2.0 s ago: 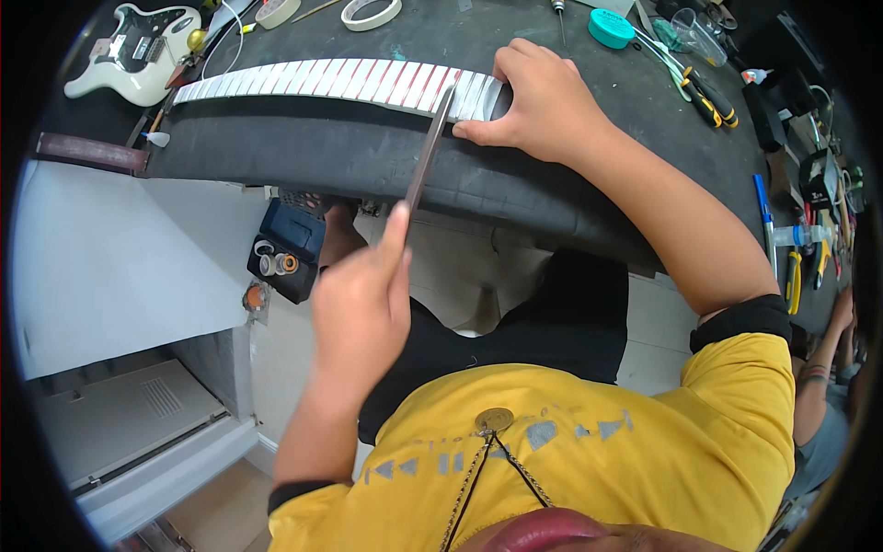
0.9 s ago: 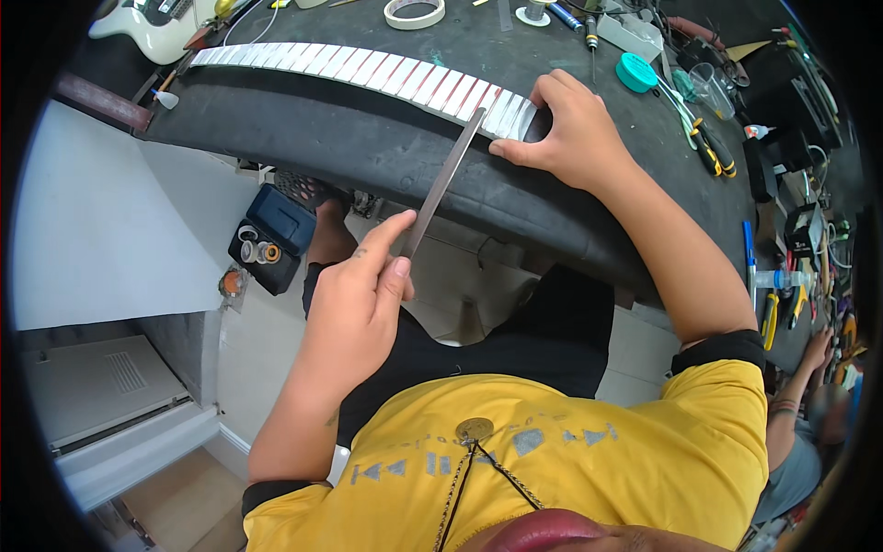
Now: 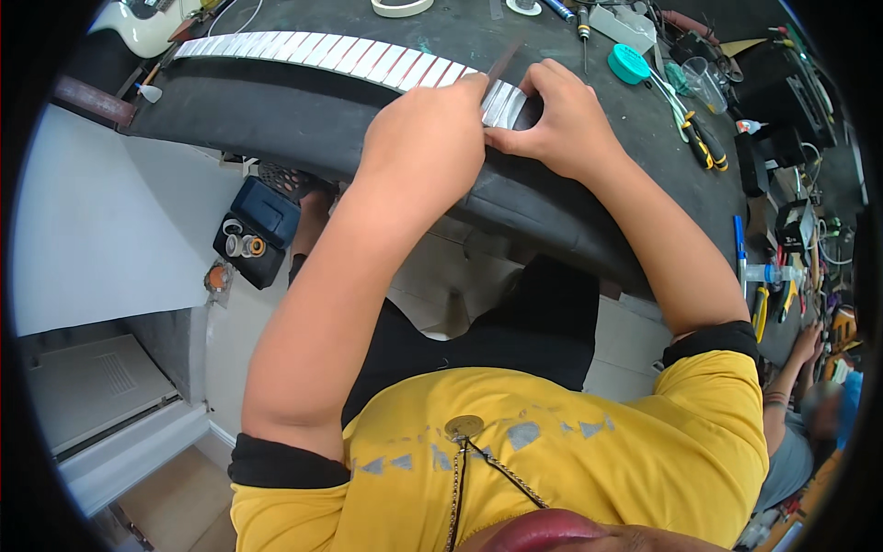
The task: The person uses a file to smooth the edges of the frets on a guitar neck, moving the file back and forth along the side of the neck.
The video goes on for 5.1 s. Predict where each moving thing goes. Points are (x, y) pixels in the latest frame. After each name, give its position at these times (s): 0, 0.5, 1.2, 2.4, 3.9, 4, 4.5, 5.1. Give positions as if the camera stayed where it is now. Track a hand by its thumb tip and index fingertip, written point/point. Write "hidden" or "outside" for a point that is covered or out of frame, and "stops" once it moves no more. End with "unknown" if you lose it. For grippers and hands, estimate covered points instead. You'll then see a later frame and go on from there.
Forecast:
long metal file: (495, 75) (492, 74) (470, 128) (441, 176) (497, 74) (465, 137) (487, 97) (471, 128)
guitar neck with taped fretboard: (359, 57) (358, 57) (374, 54) (376, 60) (365, 53) (369, 54) stops
left hand: (469, 126)/(474, 94) (455, 124)/(469, 93) (441, 176)/(452, 138) (412, 232)/(424, 189) (465, 131)/(472, 106) (437, 195)/(448, 157) (459, 153)/(467, 115) (446, 183)/(453, 145)

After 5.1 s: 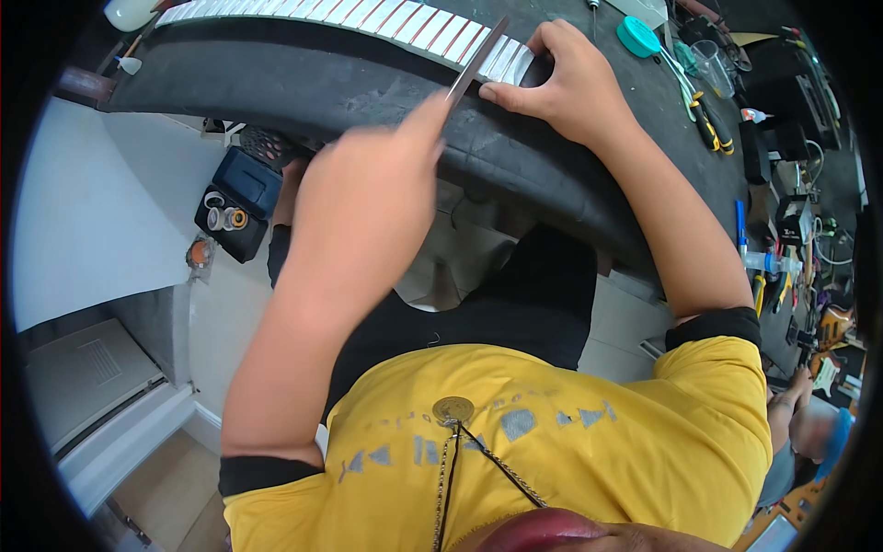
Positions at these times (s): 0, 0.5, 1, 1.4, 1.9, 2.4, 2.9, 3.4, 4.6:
long metal file: (461, 86) (480, 54) (422, 137) (472, 64) (490, 23) (493, 20) (460, 89) (441, 118) (460, 67)
guitar neck with taped fretboard: (353, 12) (349, 11) (346, 12) (346, 13) (335, 13) (336, 11) (350, 10) (357, 9) (352, 15)
left hand: (433, 144)/(441, 103) (443, 109)/(453, 74) (382, 225)/(388, 174) (446, 108)/(451, 71) (459, 78)/(466, 49) (461, 79)/(466, 53) (418, 157)/(436, 108) (398, 191)/(420, 133) (422, 120)/(436, 82)

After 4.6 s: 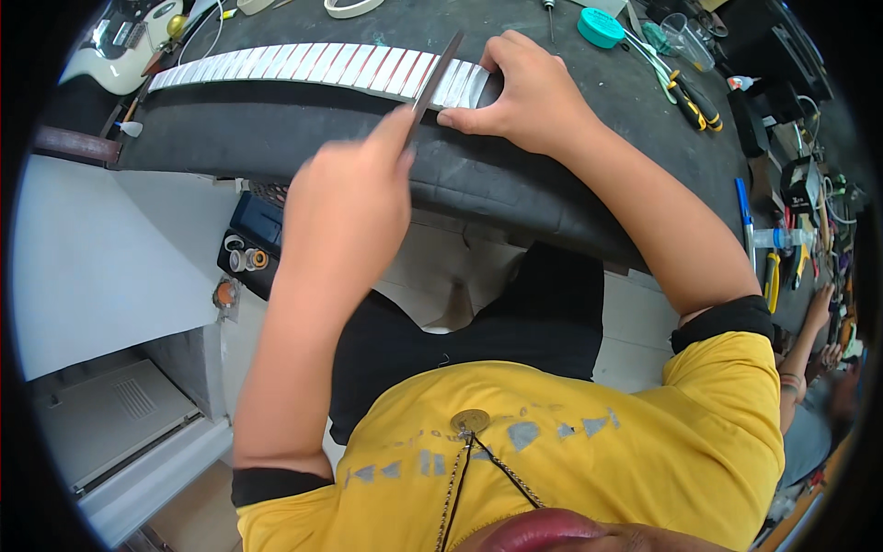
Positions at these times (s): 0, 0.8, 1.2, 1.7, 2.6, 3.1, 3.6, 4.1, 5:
long metal file: (424, 99) (328, 239) (332, 227) (333, 222) (365, 163) (384, 156) (385, 162) (387, 167) (413, 112)
guitar neck with taped fretboard: (323, 63) (317, 64) (315, 64) (319, 69) (335, 68) (327, 66) (330, 68) (337, 67) (346, 61)
left hand: (397, 157)/(405, 117) (329, 325)/(312, 273) (333, 310)/(312, 267) (334, 305)/(314, 269) (339, 270)/(333, 216) (355, 250)/(369, 192) (364, 256)/(374, 200) (368, 258)/(380, 197) (372, 196)/(386, 145)
right hand: (451, 120)/(495, 74) (462, 124)/(499, 74) (475, 123)/(503, 67) (476, 129)/(504, 71) (468, 140)/(504, 83) (449, 126)/(489, 74) stops

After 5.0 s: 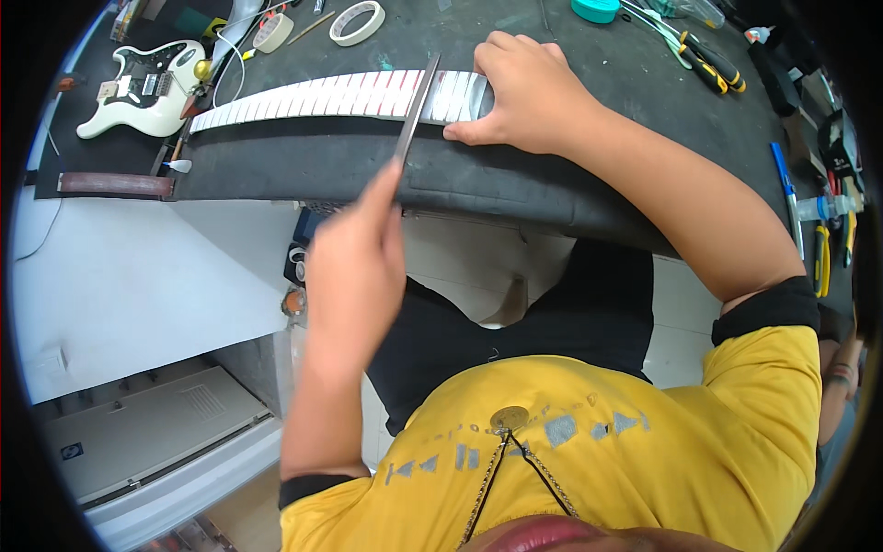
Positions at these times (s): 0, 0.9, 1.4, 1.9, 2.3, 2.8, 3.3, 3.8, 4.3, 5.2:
long metal file: (408, 131) (404, 89) (406, 103) (411, 125) (399, 202) (400, 191) (409, 154) (411, 119) (413, 95) (415, 109)
guitar neck with taped fretboard: (342, 94) (311, 105) (319, 103) (329, 98) (329, 101) (329, 97) (331, 93) (324, 94) (322, 97) (329, 94)
left hand: (387, 215)/(390, 167) (393, 130)/(394, 96) (395, 159)/(397, 115) (392, 198)/(393, 152) (393, 289)/(387, 238) (391, 269)/(389, 219) (394, 224)/(395, 176) (401, 174)/(403, 136) (399, 143)/(400, 109) (397, 169)/(397, 127)

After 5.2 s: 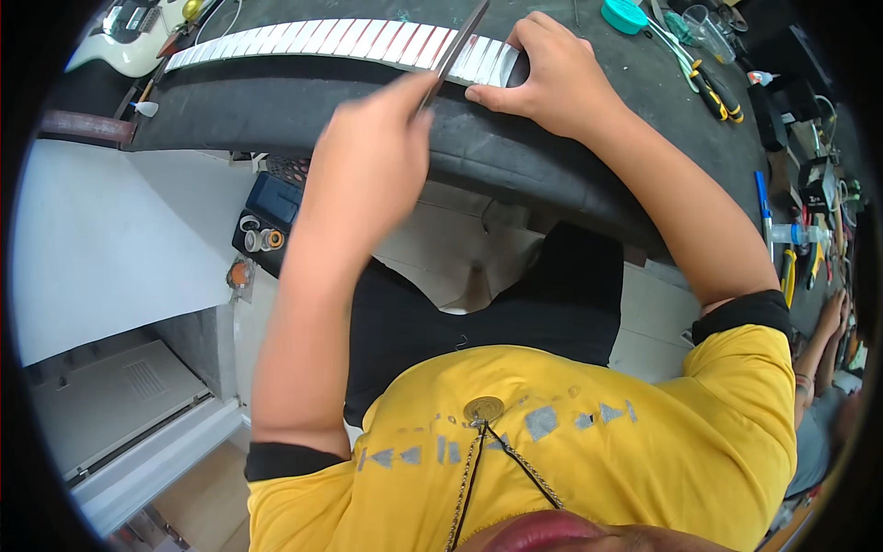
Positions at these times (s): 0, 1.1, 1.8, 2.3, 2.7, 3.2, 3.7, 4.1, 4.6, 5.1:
long metal file: (444, 68) (395, 149) (435, 71) (436, 79) (408, 150) (419, 133) (442, 80) (452, 33) (441, 58) (428, 99)
left hand: (411, 125)/(418, 82) (375, 269)/(374, 209) (424, 108)/(424, 70) (404, 151)/(414, 98) (383, 239)/(387, 181) (383, 226)/(392, 166) (410, 156)/(421, 106) (428, 81)/(432, 50) (417, 117)/(423, 74) (392, 180)/(402, 129)

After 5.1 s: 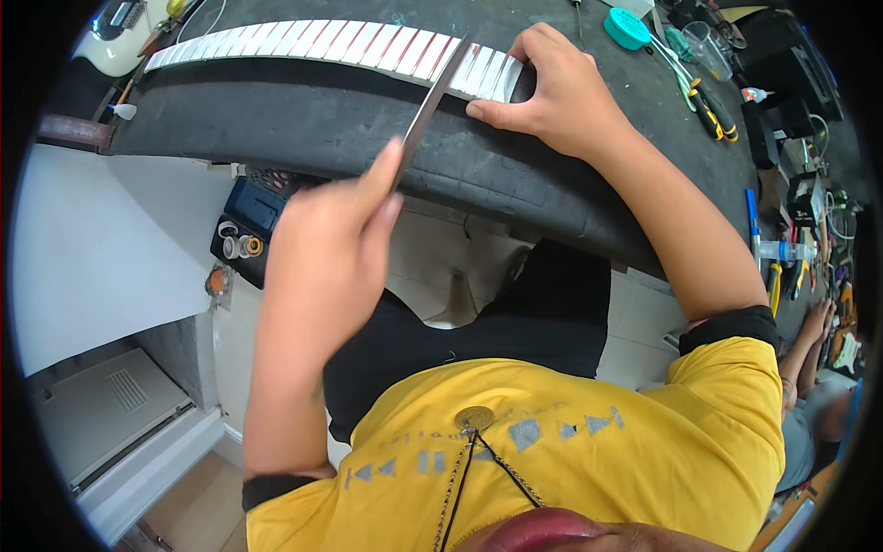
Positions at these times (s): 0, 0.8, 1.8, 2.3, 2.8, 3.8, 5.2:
long metal file: (426, 113) (456, 49) (440, 75) (436, 74) (436, 97) (443, 57) (420, 125)
guitar neck with taped fretboard: (339, 40) (322, 38) (312, 41) (313, 43) (328, 42) (315, 38) (334, 42)
left hand: (385, 201)/(396, 145) (428, 105)/(433, 69) (422, 128)/(427, 85) (418, 136)/(426, 86) (405, 183)/(414, 123) (418, 132)/(422, 85) (386, 222)/(398, 165)

